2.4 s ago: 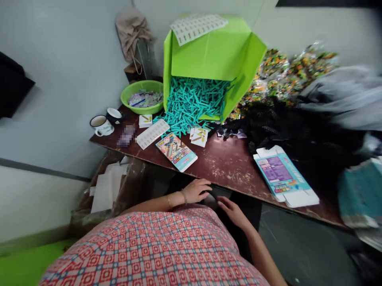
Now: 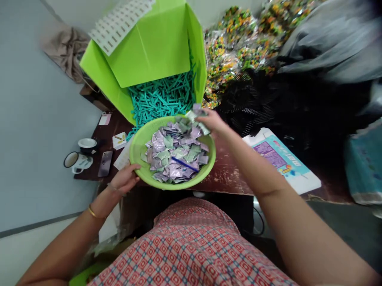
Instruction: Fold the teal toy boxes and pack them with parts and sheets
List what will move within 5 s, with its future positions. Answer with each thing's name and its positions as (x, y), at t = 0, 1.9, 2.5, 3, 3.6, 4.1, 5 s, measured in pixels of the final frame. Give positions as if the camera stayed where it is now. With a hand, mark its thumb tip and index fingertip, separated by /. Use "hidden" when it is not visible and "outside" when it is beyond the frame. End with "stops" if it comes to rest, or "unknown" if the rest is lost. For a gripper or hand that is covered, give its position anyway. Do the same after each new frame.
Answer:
green basin of sachets: (173, 152) (104, 118) stops
handful of purple and green sachets: (198, 119) (213, 130) stops
stack of white picture cards: (178, 143) (178, 143) (176, 150) (185, 153) (211, 163) (212, 170) (221, 165)
left hand: (144, 167)/(142, 161) (105, 135)/(103, 134) (166, 152)/(167, 149) (183, 150)/(181, 148) (199, 168)/(195, 156) (198, 171)/(192, 157) (207, 176)/(210, 167)
right hand: (194, 119)/(196, 114) (207, 147)/(208, 142) (174, 151)/(177, 138) (184, 150)/(184, 145) (219, 170)/(222, 160) (216, 171)/(221, 161) (221, 175)/(219, 165)

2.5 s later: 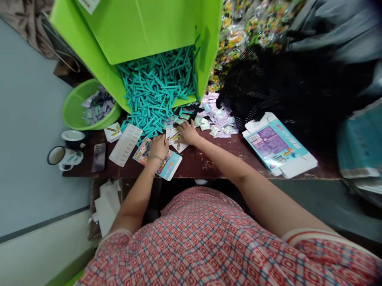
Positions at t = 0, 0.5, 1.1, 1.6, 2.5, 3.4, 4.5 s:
teal toy box with colourful front: (159, 159) (159, 159) (159, 159) (159, 159) (159, 159) (162, 165) (171, 157)
stack of white picture cards: (177, 138) (188, 141) (215, 150) (216, 157) (224, 152) (229, 154) (229, 154)
left hand: (168, 141)/(167, 138) (186, 138)/(183, 136) (202, 156)/(198, 144) (203, 159)/(195, 145) (212, 163)/(214, 154) (153, 173)/(155, 164) (177, 173)/(183, 166)
right hand: (175, 140)/(177, 126) (187, 138)/(186, 133) (224, 156)/(226, 146) (220, 158)/(225, 148) (226, 161)/(223, 152) (177, 170)/(173, 166) (208, 130)/(204, 128)

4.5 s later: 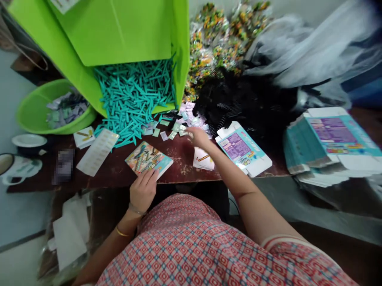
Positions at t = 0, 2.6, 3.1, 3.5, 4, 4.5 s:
clear bag of colourful bricks: hidden (234, 61) (173, 142) (143, 155) (131, 163) (154, 153)
teal plastic stick: hidden hidden hidden hidden (143, 130) (145, 154)
black perforated plastic piece: hidden (179, 144) (164, 147) (153, 148) (137, 151) hidden
left hand: (153, 178)/(160, 170) (179, 141)/(179, 137) (173, 146)/(173, 145) (141, 153)/(142, 151) (131, 160)/(130, 158) (151, 149)/(149, 148)
right hand: (185, 136)/(182, 134) (232, 53)/(238, 67) (185, 149)/(180, 144) (155, 129)/(152, 131) (140, 134)/(139, 132) (155, 158)/(160, 144)

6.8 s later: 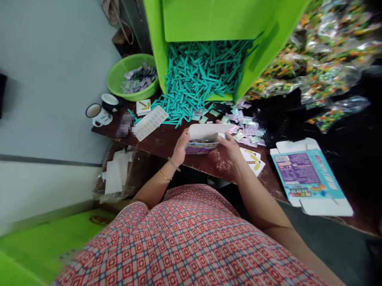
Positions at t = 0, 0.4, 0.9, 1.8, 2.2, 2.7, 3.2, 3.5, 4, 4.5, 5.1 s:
teal toy box with colourful front: (206, 138) (200, 139) (195, 141) (185, 140) (160, 139) (161, 136) stops
teal toy box with purple back panel: (307, 176) (307, 176) (307, 176) (307, 176) (308, 170) (308, 176) (282, 143) (230, 132) (216, 135) (220, 149) (217, 157)
left hand: (187, 132)/(197, 128) (191, 134)/(196, 132) (190, 134)/(196, 131) (182, 147)/(174, 142) (175, 144)/(168, 133) (231, 173)/(234, 164) (234, 145)/(236, 141) (215, 134)/(214, 137) (205, 135)/(204, 132) (211, 150)/(206, 146) (212, 147)/(201, 134)
right hand: (219, 134)/(212, 125) (212, 134)/(203, 127) (199, 144)/(194, 133) (214, 144)/(211, 130) (279, 176)/(308, 167) (280, 178)/(292, 169) (234, 153)/(250, 137) (210, 148)/(210, 140) (218, 146)/(223, 136) (215, 148)/(234, 130) (210, 142)/(224, 120)

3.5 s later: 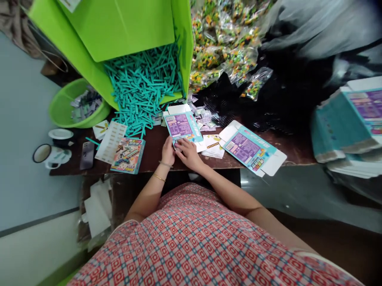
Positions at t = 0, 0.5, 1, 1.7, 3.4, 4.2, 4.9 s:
teal toy box with purple back panel: (183, 129) (168, 136) (175, 147) (172, 157) (159, 176) (168, 148) (160, 144)
left hand: (174, 134)/(177, 136) (161, 139)/(164, 136) (173, 150)/(171, 148) (173, 148)/(164, 139) (145, 160)/(154, 159) (151, 151)/(151, 144) (149, 149)/(152, 158)
right hand: (177, 148)/(175, 141) (178, 144)/(182, 133) (178, 147)/(187, 126) (166, 145)/(172, 121) (165, 162)/(159, 160) (162, 161)/(160, 150) (191, 171)/(187, 166)

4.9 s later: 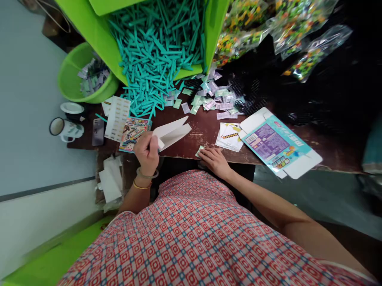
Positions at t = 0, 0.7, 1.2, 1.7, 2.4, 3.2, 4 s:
teal toy box with purple back panel: (171, 133) (179, 147) (169, 137) (176, 134) (175, 136) (168, 136) (179, 137)
white sticker sheet: (117, 118) (117, 118) (117, 118) (117, 118) (117, 118) (117, 118) (83, 98)
left hand: (157, 136)/(160, 146) (177, 167)/(184, 164) (161, 152)/(170, 147) (170, 149)/(176, 143) (163, 148)/(171, 142) (158, 148)/(167, 140) (85, 111)/(84, 112)
right hand: (201, 161)/(197, 155) (179, 108)/(175, 110) (222, 150)/(223, 140) (236, 146)/(237, 136) (230, 142)/(225, 140) (175, 147)/(167, 142) (197, 128)/(195, 127)

